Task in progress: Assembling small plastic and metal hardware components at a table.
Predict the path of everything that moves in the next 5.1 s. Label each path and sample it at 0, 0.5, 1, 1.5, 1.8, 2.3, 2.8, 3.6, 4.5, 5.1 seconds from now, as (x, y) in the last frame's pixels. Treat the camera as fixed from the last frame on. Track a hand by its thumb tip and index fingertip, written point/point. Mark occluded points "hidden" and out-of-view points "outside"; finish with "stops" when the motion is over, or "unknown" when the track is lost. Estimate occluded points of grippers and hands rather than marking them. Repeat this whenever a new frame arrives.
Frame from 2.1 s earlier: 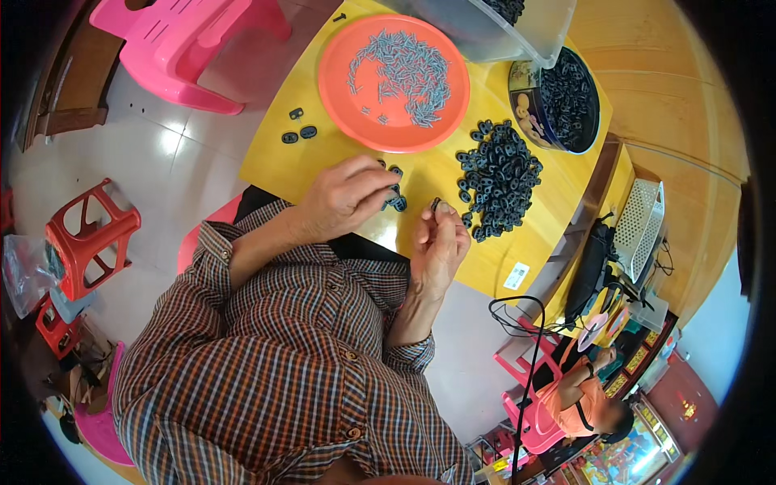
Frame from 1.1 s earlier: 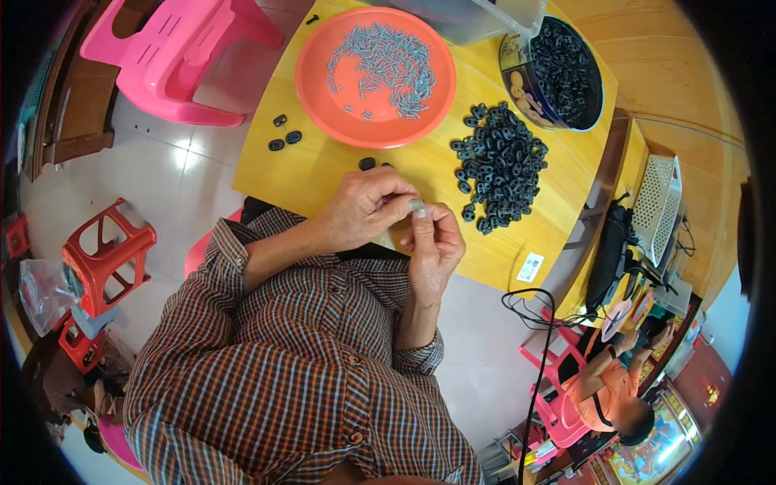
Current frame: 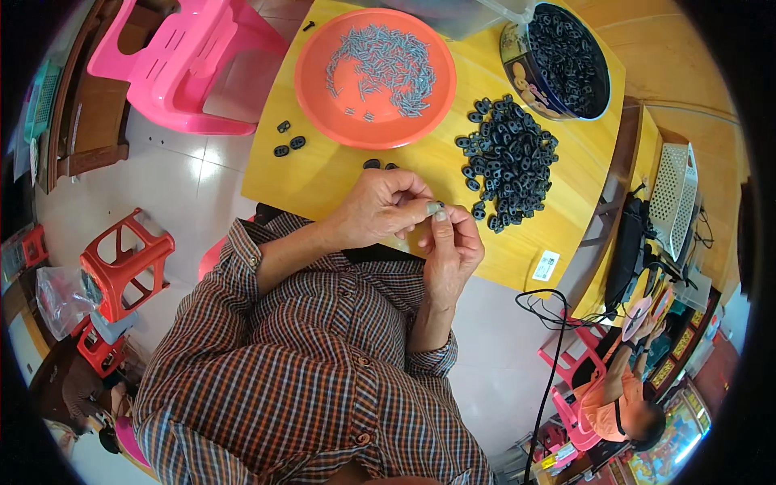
tiny metal spring: hidden hidden hidden hidden hidden hidden hidden (401, 152) (413, 146) (439, 188)
left hand: (430, 207)/(429, 208) (415, 197)/(416, 193) (347, 114)/(352, 103) (357, 119)/(375, 101) (370, 133)/(381, 124) (387, 125)/(404, 116) (382, 132)/(400, 125) (394, 150)/(397, 145) (405, 145)/(400, 144) (431, 181)/(435, 186)

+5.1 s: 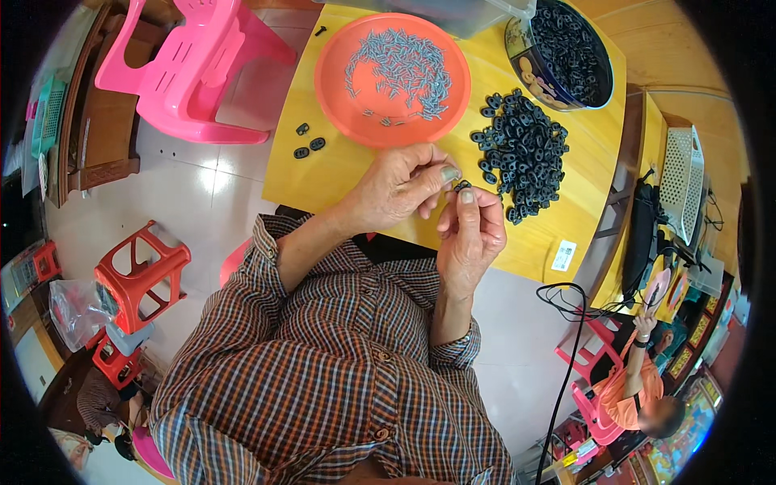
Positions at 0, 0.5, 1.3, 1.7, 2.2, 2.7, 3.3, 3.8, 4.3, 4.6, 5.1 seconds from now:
small black plastic insert: (463, 187) (464, 186) (467, 187) (465, 189) (467, 188) (465, 189) (493, 205) (505, 208) (507, 208) (499, 204) (495, 203)
black oval plastic shell: (484, 165) (484, 165) (484, 165) (484, 165) (484, 165) (484, 165) (484, 165) (491, 165) (486, 194) (483, 204) (483, 209)
left hand: (448, 172)/(452, 177) (451, 175)/(454, 181) (455, 179)/(455, 183) (454, 182)/(453, 186) (453, 179)/(454, 182) (453, 181)/(453, 185) (464, 176)/(469, 171) (476, 190)/(477, 182) (477, 195)/(480, 192) (474, 200)/(474, 203) (474, 200)/(473, 214)
right hand: (470, 195)/(465, 192) (471, 195)/(464, 196) (471, 198)/(466, 202) (468, 199)/(462, 203) (473, 196)/(463, 198) (472, 196)/(462, 201) (495, 210)/(487, 213) (509, 215)/(500, 217) (512, 216)/(507, 214) (504, 211)/(501, 208) (499, 209)/(497, 208)

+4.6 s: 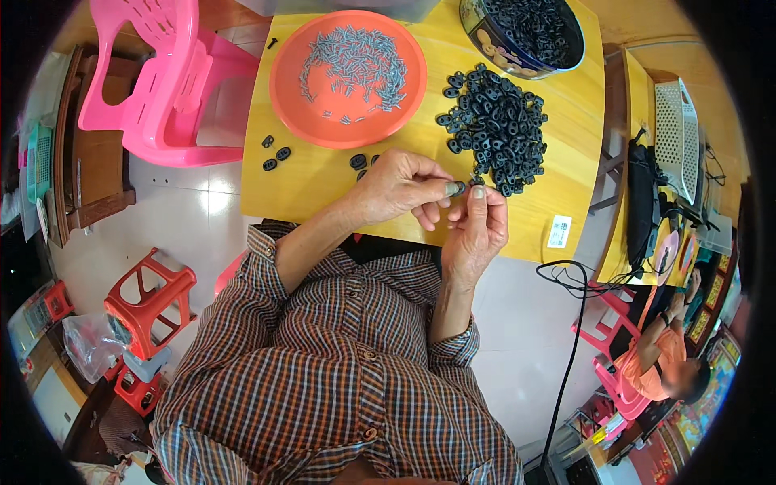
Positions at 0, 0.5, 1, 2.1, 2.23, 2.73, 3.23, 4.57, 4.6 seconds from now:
small black plastic insert: (475, 186) (472, 186) (467, 186) (469, 192) (466, 190) (466, 189) (464, 187) (451, 189) (451, 189)
black oval plastic shell: (457, 188) (458, 194) (455, 194) (448, 181) (446, 177) (445, 175) (448, 178) (444, 185) (444, 185)
left hand: (448, 186)/(451, 188) (448, 186)/(450, 200) (452, 188)/(455, 197) (441, 185)/(453, 169) (441, 185)/(452, 166) (442, 186)/(452, 160) (443, 187)/(457, 165) (435, 194)/(456, 175) (434, 194)/(456, 175)
right hand: (482, 192)/(479, 189) (476, 191)/(474, 190) (470, 191)/(470, 190) (474, 199)/(471, 196) (471, 197)/(468, 194) (475, 196)/(469, 195) (469, 194)/(463, 196) (458, 195)/(453, 198) (458, 194)/(452, 198)

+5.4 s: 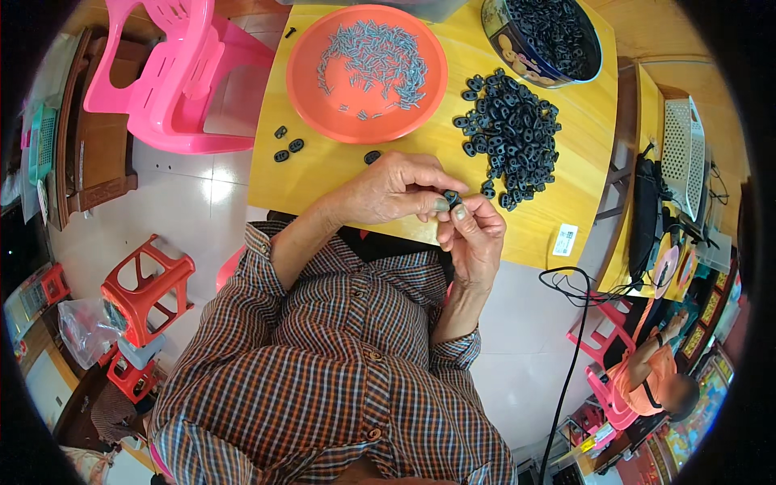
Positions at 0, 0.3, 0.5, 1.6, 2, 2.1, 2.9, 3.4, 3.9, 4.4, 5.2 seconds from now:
small black plastic insert: (455, 202) (450, 207) (447, 211) (455, 192) (454, 195) (456, 194) (449, 198) (449, 198) (445, 203) (440, 195) hidden
left hand: (441, 202)/(464, 188) (432, 206)/(459, 194) (430, 206)/(455, 199) (438, 194)/(453, 181) (440, 200)/(456, 184) (441, 200)/(458, 184) (435, 202)/(455, 187) (433, 200)/(455, 185) (432, 203)/(451, 193) (425, 198)/(443, 185) (380, 175)/(387, 152)
right hand: (463, 207)/(458, 209) (458, 210)/(450, 213) (453, 212)/(446, 217) (461, 198)/(454, 202) (460, 201)/(454, 204) (461, 200)/(456, 204) (456, 204)/(449, 208) (456, 204)/(450, 207) (449, 205)/(442, 212) (446, 202)/(442, 204) outside/(366, 453)

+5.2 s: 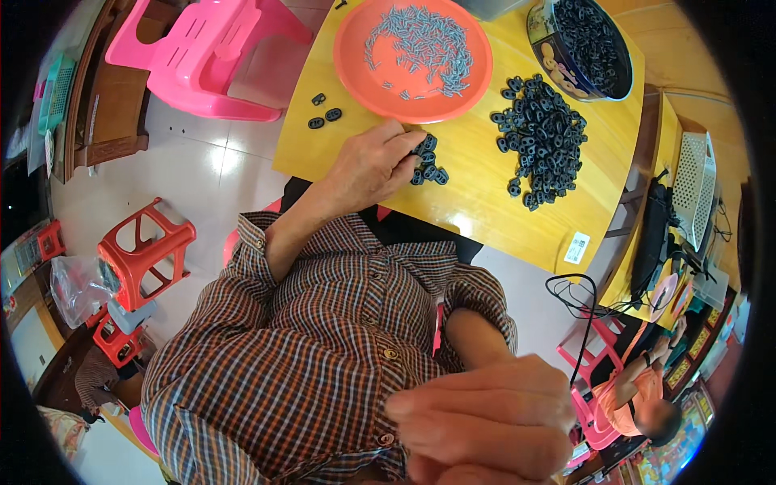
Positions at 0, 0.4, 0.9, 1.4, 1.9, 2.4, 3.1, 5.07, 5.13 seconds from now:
small black plastic insert: (514, 187) (514, 187) (516, 190) (509, 178) (501, 170) (511, 167) (491, 189) (475, 172) (475, 172)
left hand: (414, 158)/(425, 136) (418, 159)/(423, 141) (435, 162)/(442, 149) (441, 167)/(448, 153) (445, 169)/(455, 154) (449, 170)/(460, 157) (467, 179)/(489, 174) (460, 172)/(461, 170) (459, 172)/(461, 169)
right hand: outside/(438, 445) (486, 405)/(515, 395) (515, 205)/(522, 203) (508, 195)/(514, 193) (510, 191)/(516, 184) (510, 180)/(515, 176) (501, 194)/(488, 196) (477, 180)/(477, 174) (475, 180)/(476, 175)

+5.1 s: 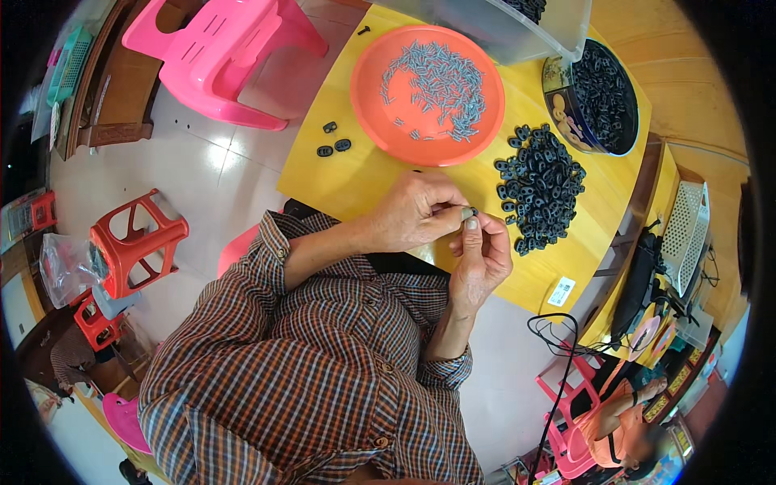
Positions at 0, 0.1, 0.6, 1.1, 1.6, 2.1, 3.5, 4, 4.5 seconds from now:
tiny metal spring: hidden hidden hidden hidden (449, 164) (470, 201) (470, 216) stops
left hand: (460, 212)/(461, 210) (459, 212)/(461, 210) (434, 148)/(439, 131) (438, 160)/(439, 146) (437, 164)/(441, 157) (457, 196)/(466, 190) (463, 210)/(473, 203) stops

